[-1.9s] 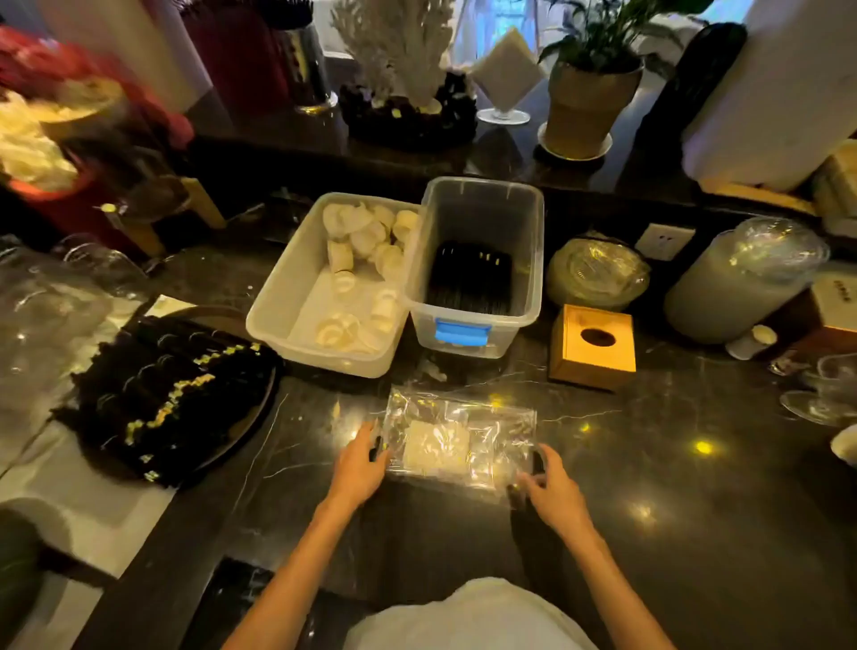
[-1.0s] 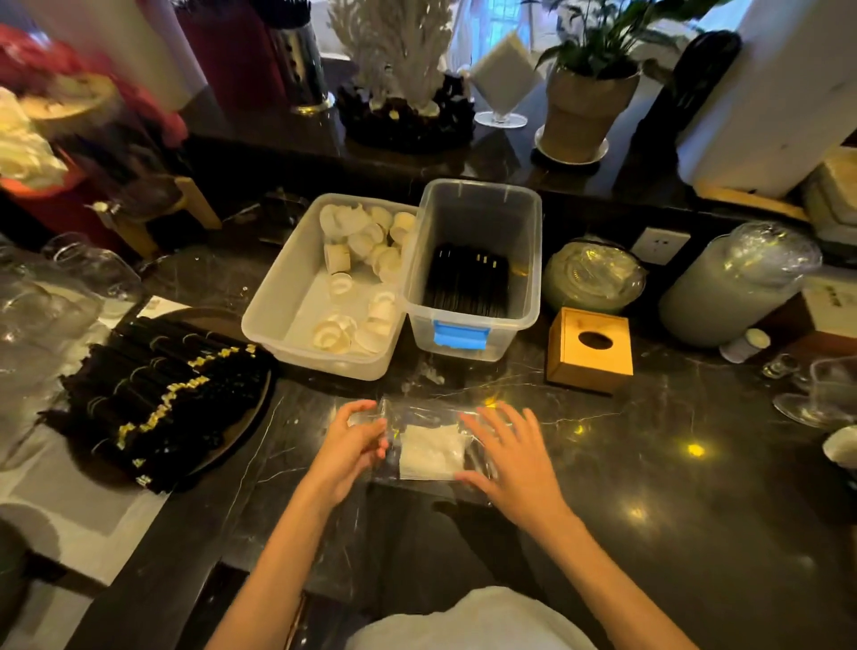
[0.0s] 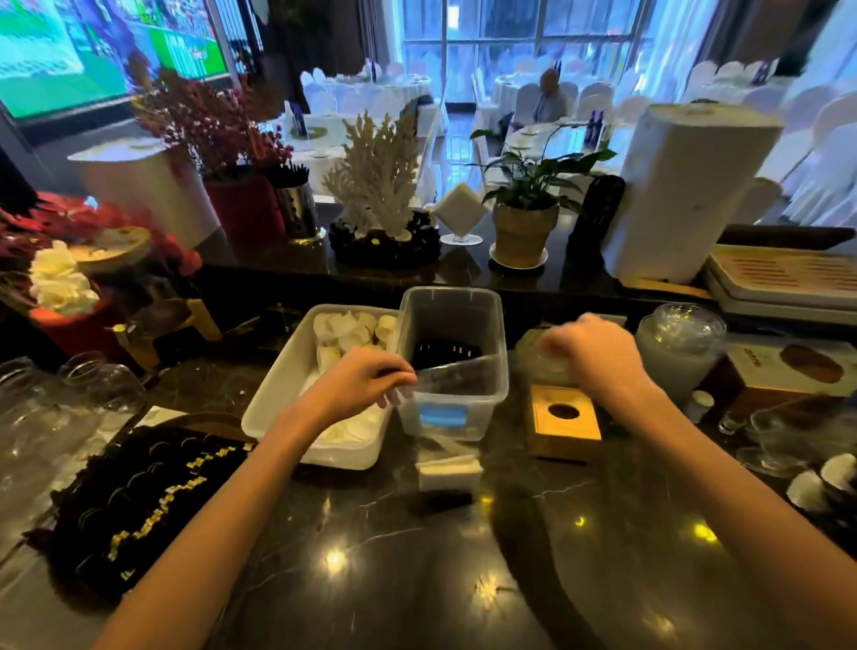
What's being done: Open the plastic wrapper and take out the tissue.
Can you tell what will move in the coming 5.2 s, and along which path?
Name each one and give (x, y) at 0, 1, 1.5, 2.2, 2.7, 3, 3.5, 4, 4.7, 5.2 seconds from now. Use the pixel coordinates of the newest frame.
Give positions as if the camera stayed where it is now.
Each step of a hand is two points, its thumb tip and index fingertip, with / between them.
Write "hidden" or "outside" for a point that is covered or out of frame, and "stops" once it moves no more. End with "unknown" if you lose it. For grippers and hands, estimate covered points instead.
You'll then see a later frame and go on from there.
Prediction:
clear plastic wrapper: (453, 422) (693, 314) (767, 236) (662, 241) (651, 257) (642, 271) (662, 263) (713, 242) (712, 256) (706, 246)
white tissue stack: (449, 469) (645, 418) (708, 345) (651, 347) (647, 335) (615, 365) (669, 324) (707, 345) (668, 330) (619, 364)
left hand: (410, 380)/(417, 381) (686, 126)/(683, 144) (745, 79)/(743, 101) (664, 97)/(710, 56) (646, 147)/(674, 111) (628, 164)/(675, 137) (688, 227)/(714, 156) (631, 124)/(638, 113) (664, 137)/(710, 85) (670, 139)/(702, 126)
right hand: (545, 347)/(542, 338) outside/(817, 157) outside (694, 35)/(692, 49) (651, 116)/(668, 85) (675, 113)/(678, 103) (684, 109)/(665, 67) outside (692, 102)/(678, 71) outside

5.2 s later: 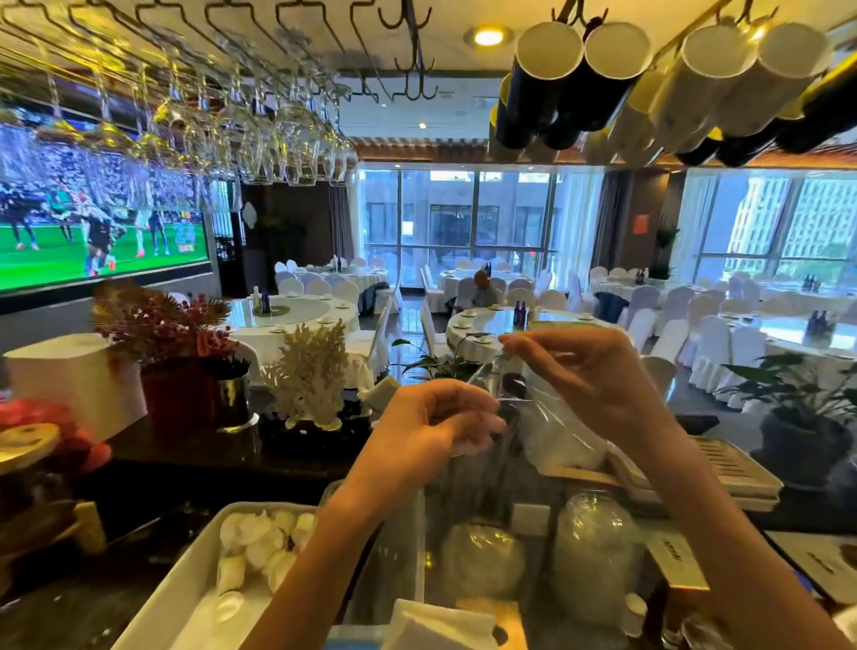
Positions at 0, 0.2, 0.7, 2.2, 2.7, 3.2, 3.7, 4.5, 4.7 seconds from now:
clear plastic wrapper: (502, 503) (534, 491) (516, 477) (612, 550) (578, 628) outside outside outside outside
white tissue stack: (439, 627) (493, 602) (526, 591) outside outside outside outside outside outside
left hand: (475, 412)/(493, 405) (460, 387)/(480, 379) (459, 393)/(459, 359) (579, 415)/(574, 418) (614, 541)/(602, 525) outside outside outside outside
right hand: (515, 342)/(503, 322) (626, 394)/(689, 294) (538, 420)/(595, 330) (703, 532)/(738, 407) (769, 604)/(778, 552) outside outside outside unknown

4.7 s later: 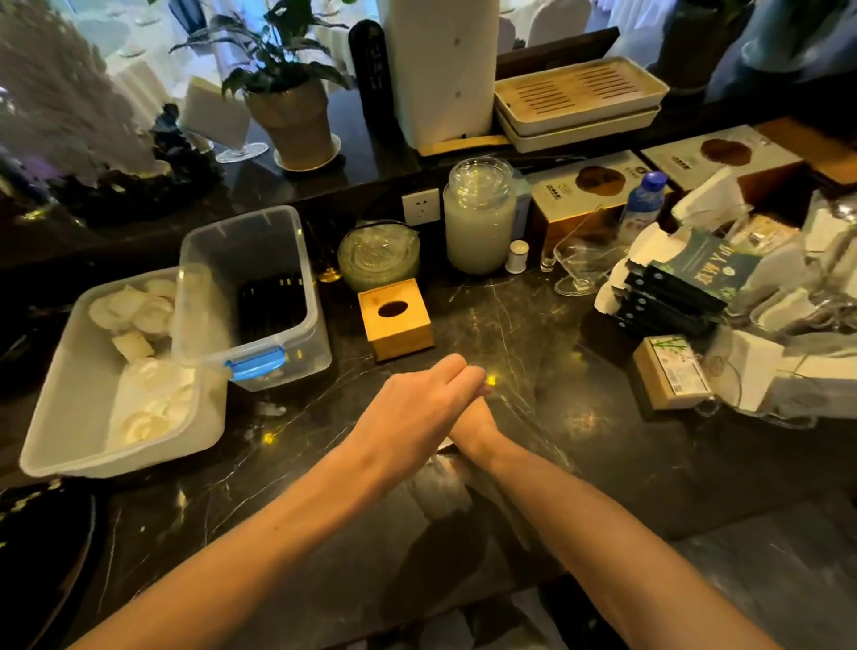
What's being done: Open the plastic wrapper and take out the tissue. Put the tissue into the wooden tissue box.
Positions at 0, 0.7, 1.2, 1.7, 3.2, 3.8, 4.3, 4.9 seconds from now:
clear plastic wrapper: (449, 436) (347, 366) (350, 382) (299, 526) (283, 508) stops
white tissue stack: (435, 434) (405, 397) (555, 348) (518, 430) stops
wooden tissue box: (395, 319) (395, 319) (395, 319) (395, 319) (390, 314) (428, 443) (432, 465) (431, 455)
left hand: (472, 408)/(482, 388) (392, 310)/(390, 299) (268, 407)/(280, 393) outside/(311, 593) (363, 309)/(376, 307) (394, 438)/(402, 420) (395, 467)/(401, 446) (392, 466)/(382, 444)

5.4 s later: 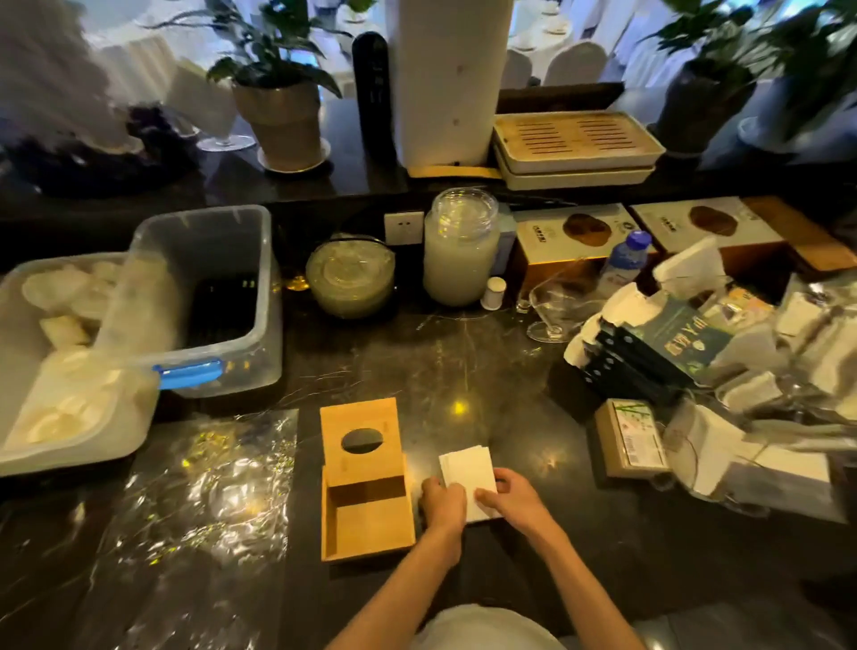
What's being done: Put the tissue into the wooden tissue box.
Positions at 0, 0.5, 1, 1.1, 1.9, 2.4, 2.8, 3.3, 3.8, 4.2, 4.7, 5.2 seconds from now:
white tissue stack: (470, 482) (501, 491) (508, 484) (508, 486) (516, 504) (498, 489) (423, 474) (365, 525) (355, 523) (354, 529) (360, 529) (363, 510)
left hand: (458, 497)/(454, 480) (497, 501)/(485, 450) (482, 498)/(494, 471) (481, 497)/(492, 476) (503, 487)/(499, 466) (324, 475)/(317, 454) (329, 504)/(337, 485) (320, 517)/(329, 490) (321, 514)/(330, 487) (323, 512)/(333, 489) (323, 459)/(345, 445) (345, 514)/(330, 459)
right hand: (480, 497)/(486, 480) (507, 506)/(499, 474) (524, 505)/(537, 463) (528, 502)/(537, 469) (545, 493)/(536, 477) (506, 504)/(495, 489) (427, 484)/(430, 453) (378, 519)/(361, 500) (358, 531)/(360, 497) (361, 510)/(348, 502) (420, 439)/(406, 441) (397, 492)/(412, 439)

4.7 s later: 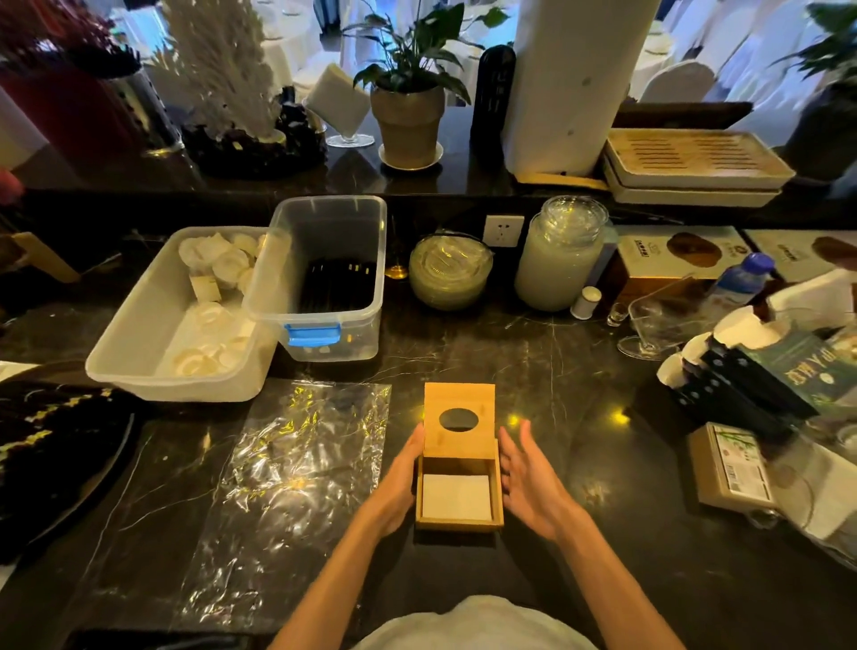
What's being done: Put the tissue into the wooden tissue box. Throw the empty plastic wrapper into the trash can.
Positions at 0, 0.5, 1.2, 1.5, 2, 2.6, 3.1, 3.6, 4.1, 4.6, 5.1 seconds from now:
clear plastic wrapper: (291, 496) (291, 496) (291, 496) (291, 496) (291, 496) (302, 500) (378, 470) (510, 352) outside outside outside
wooden tissue box: (458, 474) (460, 482) (457, 354) (455, 331) stops
left hand: (428, 427)/(446, 418) (439, 482)/(427, 430) (437, 375)/(437, 334) (436, 348)/(439, 315) (398, 358)/(400, 345) (232, 487)/(232, 483) (301, 462)/(297, 453) (429, 298)/(436, 289) outside outside outside
right hand: (518, 424)/(495, 428) (487, 472)/(503, 426) (487, 372)/(488, 327) (482, 343)/(480, 306) (487, 352)/(492, 342) (368, 488)/(362, 486) (445, 458)/(441, 447) (632, 320)/(615, 298) outside outside unknown

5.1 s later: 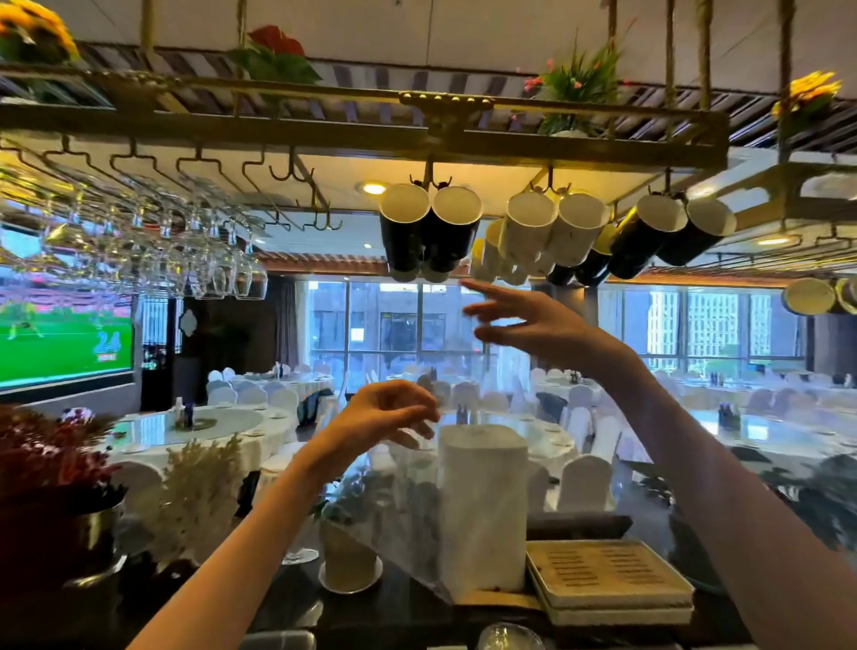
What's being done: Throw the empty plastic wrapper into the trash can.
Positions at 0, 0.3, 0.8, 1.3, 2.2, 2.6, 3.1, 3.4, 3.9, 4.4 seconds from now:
clear plastic wrapper: (428, 469) (439, 507) (442, 514) (446, 516) (404, 543) (273, 561) (270, 567) (345, 605) outside hidden
left hand: (427, 410)/(432, 404) (407, 418)/(412, 404) (378, 450)/(386, 442) (376, 455)/(385, 440) (354, 505)/(371, 480) (258, 543)/(265, 523) (248, 561)/(267, 540) (316, 593)/(346, 573) outside unknown
right hand: (475, 331)/(465, 281) (510, 437)/(534, 395) (495, 442)/(487, 425) (504, 456)/(490, 437) (434, 430)/(406, 429) (397, 433)/(395, 426) (311, 584)/(337, 541) (397, 628)/(408, 594) outside unknown

